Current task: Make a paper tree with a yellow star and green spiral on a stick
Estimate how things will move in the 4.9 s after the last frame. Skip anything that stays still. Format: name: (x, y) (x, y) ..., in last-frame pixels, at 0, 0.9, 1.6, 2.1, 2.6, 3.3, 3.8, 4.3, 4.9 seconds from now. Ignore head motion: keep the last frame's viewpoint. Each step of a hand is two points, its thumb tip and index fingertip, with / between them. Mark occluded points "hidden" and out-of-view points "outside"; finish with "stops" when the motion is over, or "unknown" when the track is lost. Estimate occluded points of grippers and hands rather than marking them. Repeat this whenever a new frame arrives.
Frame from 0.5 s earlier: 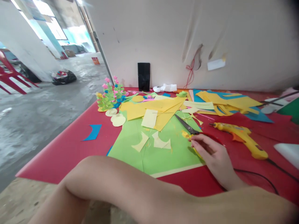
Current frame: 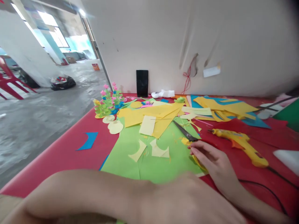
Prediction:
yellow paper star on a stick: (188, 143) (190, 155) (189, 157) (192, 150) (180, 162) (178, 160) (197, 154) (205, 143) (200, 149)
curled green paper strip: (180, 100) (180, 100) (180, 100) (180, 100) (180, 100) (177, 111) (173, 125) (194, 155) (193, 158)
right hand: (191, 149)/(190, 149) (188, 156)/(187, 157) (186, 163)/(185, 162) (189, 152)/(189, 154) (178, 162)/(179, 167) (177, 163)/(176, 166) (193, 155)/(190, 160) (201, 147)/(194, 147) (201, 156)/(200, 154)

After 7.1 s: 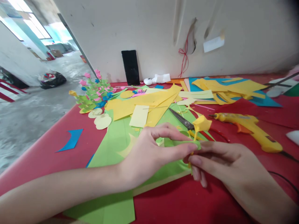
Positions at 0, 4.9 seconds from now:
yellow paper star on a stick: (196, 136) (180, 138)
curled green paper strip: (180, 148) (171, 155)
left hand: (197, 147)/(195, 149) (182, 148)/(176, 152)

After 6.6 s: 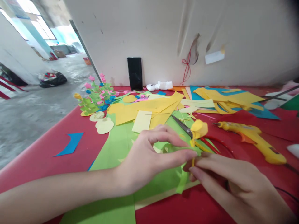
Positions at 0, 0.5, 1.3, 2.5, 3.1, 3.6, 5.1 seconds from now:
yellow paper star on a stick: (194, 142) (194, 140) (195, 141) (193, 142) (192, 144) (191, 144) (188, 145)
curled green paper strip: (180, 162) (179, 152) (177, 153) (175, 154) (175, 155) (173, 152) (174, 150)
left hand: (197, 154)/(189, 156) (197, 150)/(187, 153) (193, 145)/(187, 149) (193, 142)/(182, 147) (192, 144)/(181, 142) (191, 145)/(183, 141) (192, 149)/(183, 144)
right hand: (192, 169)/(189, 175) (190, 161)/(186, 167) (200, 168)/(200, 176) (198, 167)/(199, 177) (202, 170)/(211, 191) (196, 171)/(198, 187) (192, 171)/(192, 185)

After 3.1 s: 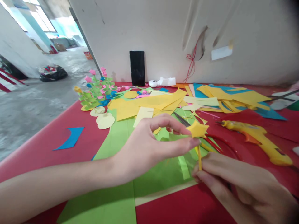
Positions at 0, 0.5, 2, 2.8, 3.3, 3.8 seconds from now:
yellow paper star on a stick: (198, 142) (196, 142) (193, 143) (206, 135) (202, 140) (201, 143)
curled green paper strip: (180, 152) (178, 149) (178, 148) (187, 141) (194, 149) (197, 150)
left hand: (199, 142)/(186, 140) (197, 143)/(188, 139) (198, 148)/(188, 141) (182, 136)/(185, 108) (181, 163)/(199, 136) (182, 165)/(200, 141)
right hand: (207, 170)/(217, 192) (200, 170)/(202, 186) (196, 170)/(195, 183) (201, 165)/(204, 170) (204, 167)/(212, 184) (201, 173)/(211, 191)

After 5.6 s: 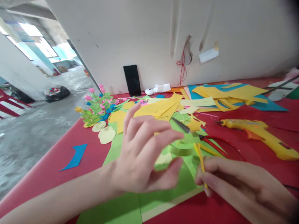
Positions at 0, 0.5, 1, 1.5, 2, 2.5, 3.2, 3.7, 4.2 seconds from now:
yellow paper star on a stick: hidden (205, 135) (204, 133) (193, 144) (186, 135) (181, 130) (195, 143) (191, 141) (194, 140)
curled green paper strip: hidden (190, 131) (190, 131) (180, 139) (178, 133) (188, 161) (184, 149) (187, 146) (191, 145)
left hand: (177, 155)/(182, 140) (176, 135)/(182, 130) (183, 142)/(183, 137) (194, 159)/(195, 164) (192, 153)/(191, 161) (187, 144)/(187, 148) (196, 162)/(195, 160) (200, 164)/(195, 162) (192, 151)/(189, 157)

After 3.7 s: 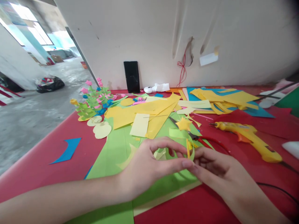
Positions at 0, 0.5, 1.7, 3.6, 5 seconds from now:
yellow paper star on a stick: (187, 139) (189, 139) (196, 138) (175, 119) (185, 140)
curled green paper strip: (182, 144) (187, 144) (190, 148) (173, 124) (186, 147)
left hand: (194, 162)/(189, 160) (187, 149)/(183, 154) (192, 160)/(186, 159) (176, 133)/(170, 138) (195, 167)/(187, 165)
right hand: (181, 168)/(188, 169) (184, 167)/(188, 172) (185, 167)/(188, 172) (194, 172)/(199, 179) (184, 170)/(191, 190)

